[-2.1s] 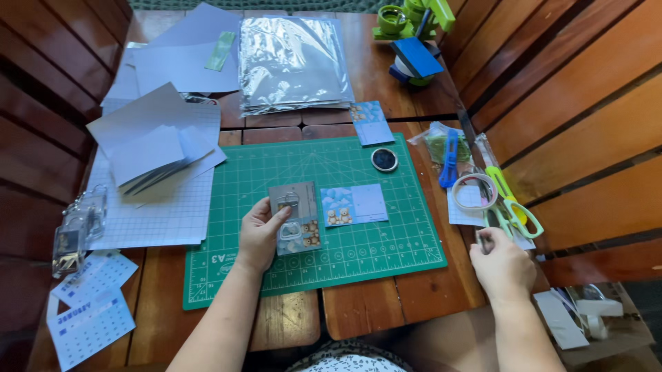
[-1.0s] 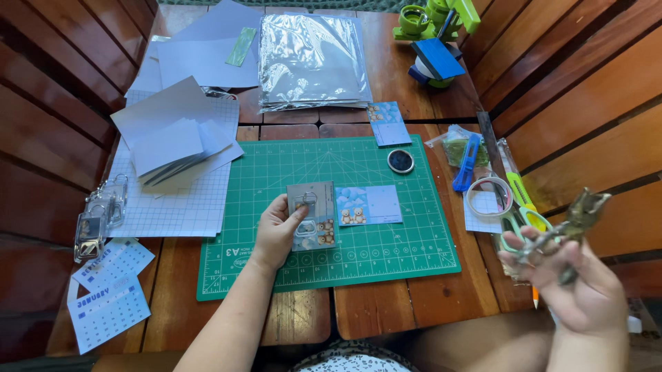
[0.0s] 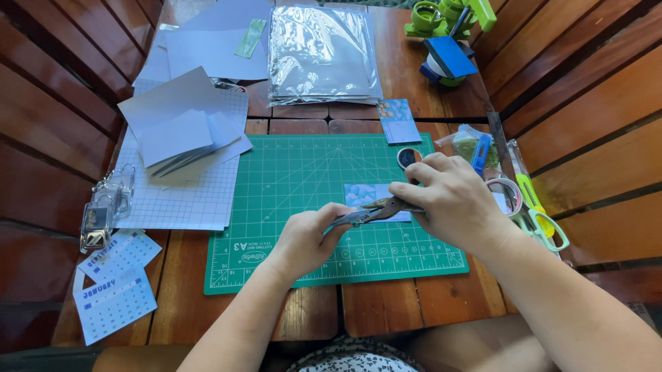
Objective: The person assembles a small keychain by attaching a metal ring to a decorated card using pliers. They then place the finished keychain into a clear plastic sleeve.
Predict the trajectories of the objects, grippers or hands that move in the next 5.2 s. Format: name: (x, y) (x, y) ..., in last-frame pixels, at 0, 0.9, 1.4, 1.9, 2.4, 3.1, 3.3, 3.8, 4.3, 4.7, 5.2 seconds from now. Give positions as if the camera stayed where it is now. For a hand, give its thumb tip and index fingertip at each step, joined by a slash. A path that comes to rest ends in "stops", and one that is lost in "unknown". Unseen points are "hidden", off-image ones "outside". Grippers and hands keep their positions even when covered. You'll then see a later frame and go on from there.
teddy bear card with clear keychain: (350, 218) (349, 223) (350, 223) (348, 223) (346, 224) (341, 223) (343, 219) (318, 206) (319, 208) stops
metal hole punch pliers: (391, 208) (391, 216) (392, 216) (392, 216) (391, 216) (385, 209) (382, 203) (447, 243) (451, 246) (464, 250) (464, 250)
left hand: (349, 224)/(350, 219) (351, 230)/(351, 222) (352, 231)/(351, 225) (351, 231)/(350, 225) (348, 230)/(347, 227) (342, 230)/(342, 228) (342, 229)/(344, 223) (314, 195)/(312, 178) (315, 197)/(310, 181) stops
right hand: (408, 199)/(396, 192) (410, 210)/(396, 202) (411, 210)/(398, 202) (409, 210)/(397, 202) (409, 208)/(399, 202) (406, 198)/(398, 198) (401, 199)/(388, 189) (443, 255)/(446, 229) (447, 252)/(448, 231) (515, 155)/(508, 145) (496, 146)/(492, 137)

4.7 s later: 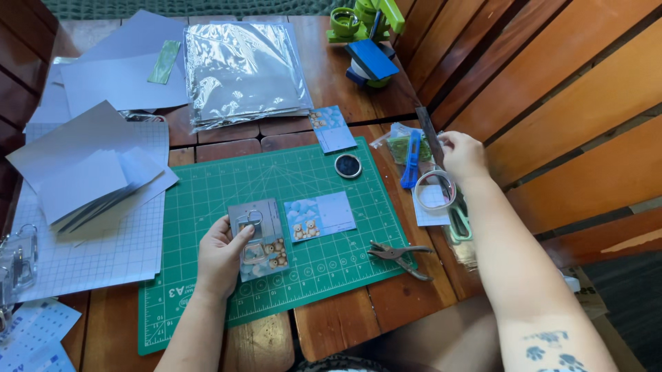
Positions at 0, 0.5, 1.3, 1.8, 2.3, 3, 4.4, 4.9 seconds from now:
green twist tie: hidden hidden (429, 145) (454, 151) (401, 203) (350, 235) stops
right hand: (445, 148)/(438, 139) (428, 141)/(424, 133) (435, 148)/(431, 142) (470, 156)/(462, 154) (424, 214)/(420, 205) (367, 238)/(360, 231) (363, 248)/(362, 248) (356, 244)/(354, 243)

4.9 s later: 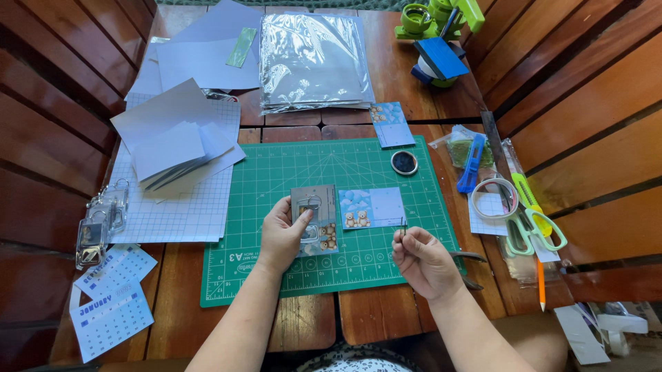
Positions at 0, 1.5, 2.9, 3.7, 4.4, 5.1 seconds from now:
teddy bear card with clear keychain: (314, 220) (309, 179) (313, 191) (317, 194) (316, 199) (337, 208)
green twist tie: (402, 230) (323, 189) (320, 187) (323, 188) (337, 193) (350, 198)
left hand: (311, 210)/(308, 194) (309, 191)/(314, 173) (316, 197)/(314, 185) (318, 201)/(318, 190) (315, 208)/(322, 193) (326, 217)/(336, 197)
right hand: (406, 239)/(404, 237) (325, 194)/(329, 198) (319, 193)/(325, 186) (319, 192)/(324, 187) (324, 195)/(326, 195) (352, 191)/(351, 193)

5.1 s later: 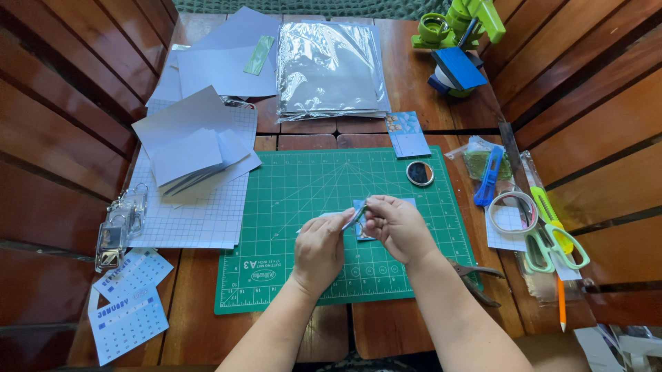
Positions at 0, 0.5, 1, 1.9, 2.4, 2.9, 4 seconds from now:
teddy bear card with clear keychain: (353, 218) (350, 217) (351, 216) (354, 210) (338, 211) (346, 215) (350, 220)
green twist tie: (365, 208) (358, 211) (359, 209) (358, 204) (350, 206) (348, 204) hidden
left hand: (342, 226)/(353, 208) (343, 222)/(346, 209) (346, 224)/(360, 218) (351, 224)/(361, 218) (331, 218)/(319, 189) (338, 219)/(343, 205) (364, 240)/(348, 216)
right hand: (367, 201)/(366, 203) (372, 204)/(373, 198) (367, 209)/(369, 200) (360, 207)/(361, 207) (352, 209)/(353, 208) (351, 207)/(353, 208) (342, 217)/(353, 211)

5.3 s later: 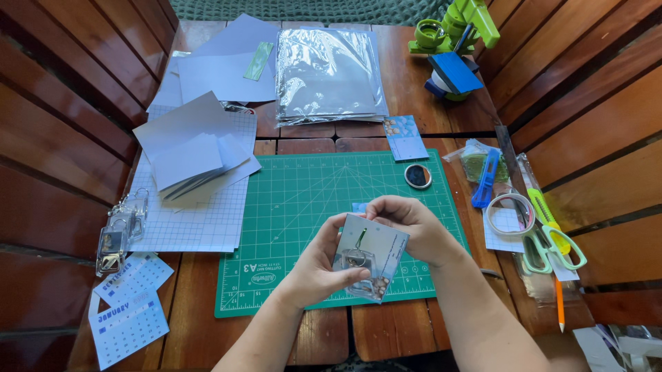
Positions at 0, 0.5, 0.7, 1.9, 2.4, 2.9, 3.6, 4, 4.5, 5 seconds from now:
teddy bear card with clear keychain: (368, 256) (369, 262) (370, 264) (362, 271) (360, 271) (363, 273) (361, 267) (366, 291) (350, 313) (337, 282)
green twist tie: (361, 237) (366, 237) (366, 238) hidden hidden hidden (353, 248) (363, 274) (356, 276) (343, 251)
left hand: (370, 279)/(363, 219) (366, 267)/(361, 238) (367, 263)/(361, 235) (353, 242)/(355, 231) (362, 255)/(354, 234) (345, 248)/(353, 236) (350, 259)/(347, 251) (353, 284)/(351, 282) (340, 282)/(342, 275) (341, 253)/(343, 242)
right hand: (365, 222)/(364, 225) (372, 212)/(370, 219) (370, 212)/(368, 217) (358, 238)/(357, 234) (358, 240)/(355, 233) (358, 240)/(354, 232) (361, 243)/(360, 246) (386, 265)/(382, 271) (375, 278)/(369, 272) (358, 250)/(356, 258)

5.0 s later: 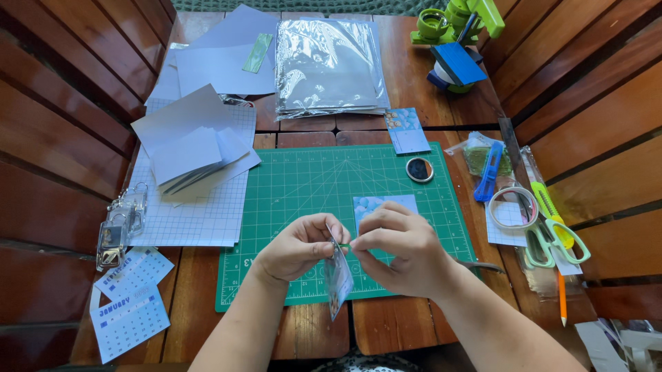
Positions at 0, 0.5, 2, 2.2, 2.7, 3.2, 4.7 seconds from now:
teddy bear card with clear keychain: (337, 277) (315, 288) (318, 283) (319, 284) (321, 281) (315, 284) (314, 288)
green twist tie: (343, 246) (338, 253) (337, 245) (336, 247) (336, 251) (339, 266) (326, 267)
left hand: (341, 248)/(344, 237) (320, 261)/(348, 216) (318, 254)/(342, 209) (320, 256)/(344, 211) (323, 261)/(343, 212) (318, 272)/(339, 215) (312, 256)/(340, 212)
right hand: (358, 246)/(356, 254) (347, 253)/(346, 245) (343, 243)/(338, 241) (344, 243)/(343, 242) (343, 256)/(342, 251) (340, 261)/(335, 255) (334, 261)/(329, 251)

